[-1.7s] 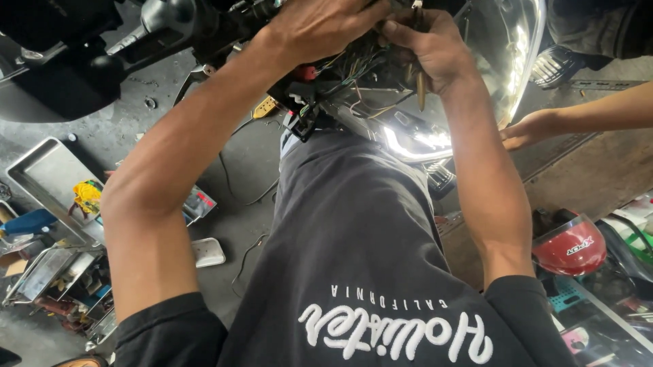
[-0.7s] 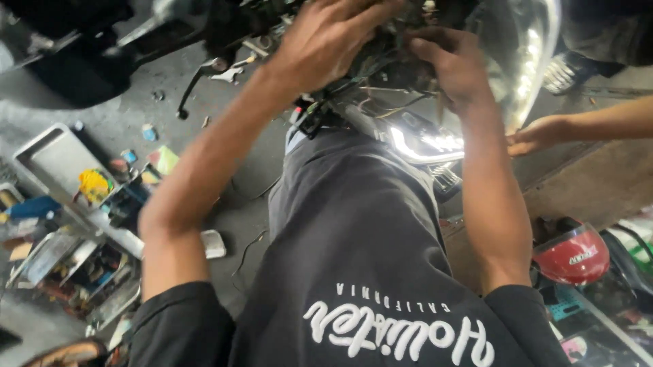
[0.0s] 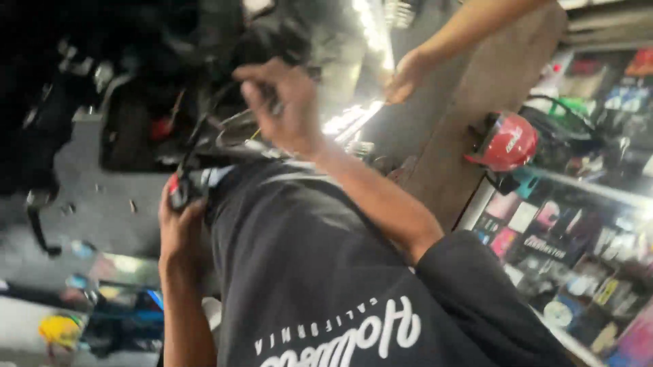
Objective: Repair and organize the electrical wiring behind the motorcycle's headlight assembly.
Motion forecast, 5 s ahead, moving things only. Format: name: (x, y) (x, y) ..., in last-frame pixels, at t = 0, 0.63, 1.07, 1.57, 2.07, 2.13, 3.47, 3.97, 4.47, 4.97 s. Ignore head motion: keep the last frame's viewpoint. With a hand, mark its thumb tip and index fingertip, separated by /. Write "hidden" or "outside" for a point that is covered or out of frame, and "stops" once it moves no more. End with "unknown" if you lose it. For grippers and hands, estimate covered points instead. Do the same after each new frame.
small cutting pliers with yellowish handles: (269, 99) (417, 113) hidden hidden hidden hidden (381, 87) (380, 83) (387, 75) (389, 54)
black handlebar switch with red button: (182, 191) (297, 146) (216, 174) (163, 210) (114, 271) (138, 259) (289, 136) (284, 119) (296, 128) (296, 128)
bundle of multicolored wires: (351, 60) (345, 50) hidden hidden hidden hidden (346, 49) (341, 51) (356, 50) (353, 41)
left hand: (198, 201)/(185, 176) (296, 171)/(275, 103) (225, 197)/(205, 155) (194, 225)/(153, 189) (161, 279)/(117, 254) (178, 250)/(142, 228) (298, 149)/(290, 117) (304, 102)/(300, 97) (357, 62)/(359, 45) (354, 66)/(357, 47)
right hand: (245, 81)/(235, 73) (401, 94)/(397, 87) (276, 108)/(265, 99) (230, 155)/(196, 127) (151, 209)/(108, 190) (181, 192)/(146, 169) (362, 68)/(370, 44) (359, 64)/(363, 51) (369, 61)/(368, 40) (358, 35)/(367, 47)

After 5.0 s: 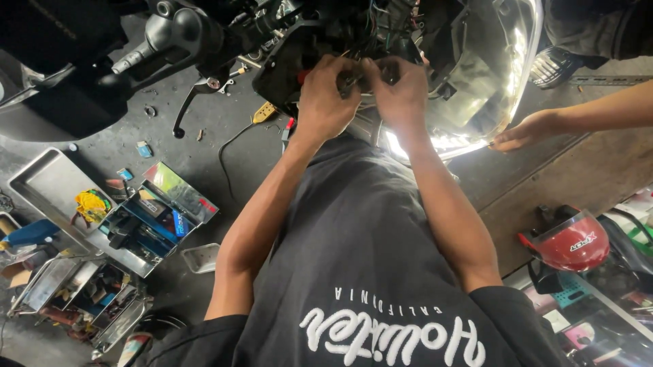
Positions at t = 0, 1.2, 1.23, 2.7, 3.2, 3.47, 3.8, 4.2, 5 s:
small cutting pliers with yellowish handles: (389, 77) (389, 85) (389, 85) (380, 88) (375, 85) (372, 98) (375, 121) (373, 120) (377, 101)
bundle of multicolored wires: (359, 65) (360, 67) (360, 68) (366, 69) (374, 68) (368, 73) (359, 71) (354, 73) (362, 76)
left hand: (357, 87)/(360, 70) (354, 78)/(355, 84) (355, 78)/(356, 83) (362, 67)/(370, 55) (368, 58)/(364, 61) (365, 53)/(363, 46) (343, 59)/(368, 45) (329, 56)/(352, 33) (355, 68)/(362, 66)
right hand: (362, 60)/(367, 70) (369, 68)/(365, 71) (369, 68)/(365, 71) (369, 75)/(371, 72) (362, 74)/(375, 79) (367, 80)/(373, 81) (369, 76)/(369, 79) (367, 76)/(367, 74) (369, 85)/(369, 81)

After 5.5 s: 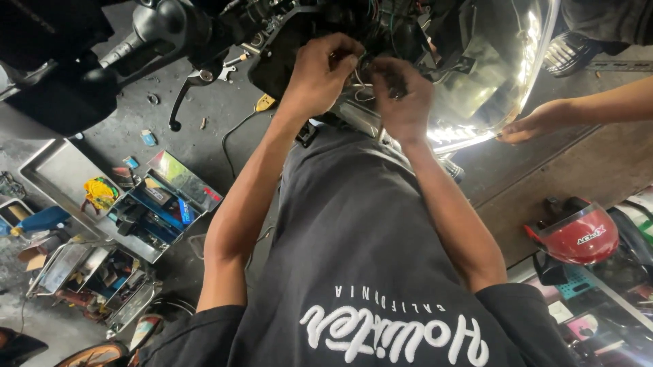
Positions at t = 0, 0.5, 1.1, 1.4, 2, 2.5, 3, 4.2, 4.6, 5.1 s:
small cutting pliers with yellowish handles: (391, 94) (389, 95) (400, 101) (392, 91) (401, 112) (405, 89) (414, 108) (405, 98) (385, 90) (373, 83)
bundle of multicolored wires: (363, 63) (366, 65) (367, 62) (366, 61) (369, 66) (366, 61) (364, 58) (344, 63) (341, 64) (353, 57)
left hand: (353, 56)/(362, 54) (352, 57)/(364, 54) (366, 72)/(362, 76) (367, 68)/(363, 72) (366, 71)/(360, 73) (362, 70)/(353, 79) (357, 67)/(362, 69) (318, 53)/(330, 38) (317, 55)/(327, 43) (348, 71)/(355, 71)
right hand: (375, 75)/(374, 64) (382, 82)/(380, 81) (376, 68)/(373, 79) (386, 70)/(378, 69) (374, 76)/(377, 79) (371, 67)/(377, 74) (397, 73)/(400, 70) (393, 124)/(383, 103) (369, 116)/(378, 99) (374, 103)/(367, 96)

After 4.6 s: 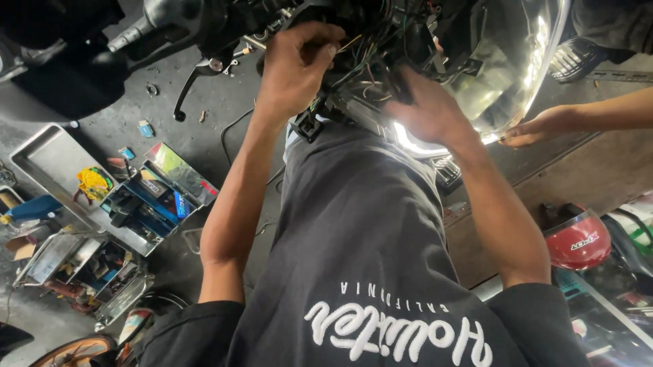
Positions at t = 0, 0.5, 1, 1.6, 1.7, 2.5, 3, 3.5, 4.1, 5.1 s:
small cutting pliers with yellowish handles: (399, 86) (388, 78) (384, 82) (381, 80) (381, 78) (382, 83) (381, 84) (400, 102) (405, 60) (431, 42)
bundle of multicolored wires: (357, 56) (369, 50) (369, 53) (369, 56) (368, 54) (371, 55) (371, 57) (373, 59) (384, 50) (398, 33)
left hand: (333, 46)/(345, 34) (363, 64)/(370, 65) (362, 65)/(366, 70) (362, 66)/(370, 70) (363, 66)/(369, 70) (364, 67)/(371, 71) (363, 67)/(368, 71) (358, 69)/(367, 63) (374, 56)/(373, 63) (394, 35)/(398, 38)
right hand: (381, 112)/(390, 95) (388, 98)/(380, 91) (381, 109)/(395, 97) (381, 113)/(394, 89) (381, 113)/(390, 91) (379, 109)/(390, 104) (380, 109)/(388, 104) (394, 130)/(389, 101) (390, 57)/(396, 42) (411, 28)/(416, 33)

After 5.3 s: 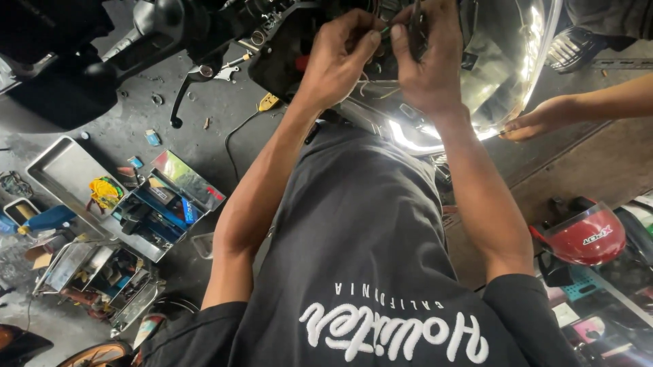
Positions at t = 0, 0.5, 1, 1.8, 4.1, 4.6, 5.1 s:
small cutting pliers with yellowish handles: (416, 34) (401, 31) (387, 28) (460, 26) hidden hidden (424, 17)
bundle of multicolored wires: (385, 30) (380, 21) (375, 25) (371, 50) (393, 17) stops
left hand: (377, 33)/(383, 37) (377, 24)/(373, 14) (368, 15)/(349, 26) (296, 64)/(291, 78) (392, 6)/(383, 10) outside (392, 2)/outside

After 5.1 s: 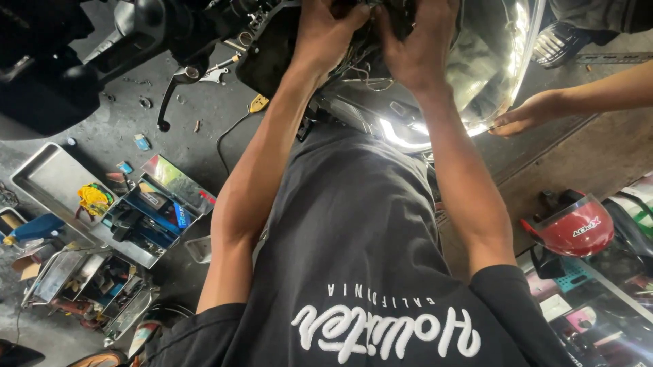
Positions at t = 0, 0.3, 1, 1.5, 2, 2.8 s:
small cutting pliers with yellowish handles: (398, 20) (398, 28) (413, 35) (390, 61) (381, 65) (375, 60)
left hand: (368, 5)/outside (367, 5)/outside (368, 9)/outside (367, 12)/(364, 3) (368, 23)/(357, 16) (365, 23)/(364, 19)
right hand: (376, 3)/outside (381, 5)/outside (391, 13)/(398, 13) (378, 8)/(374, 10) (377, 9)/(383, 2) (375, 4)/(381, 5)

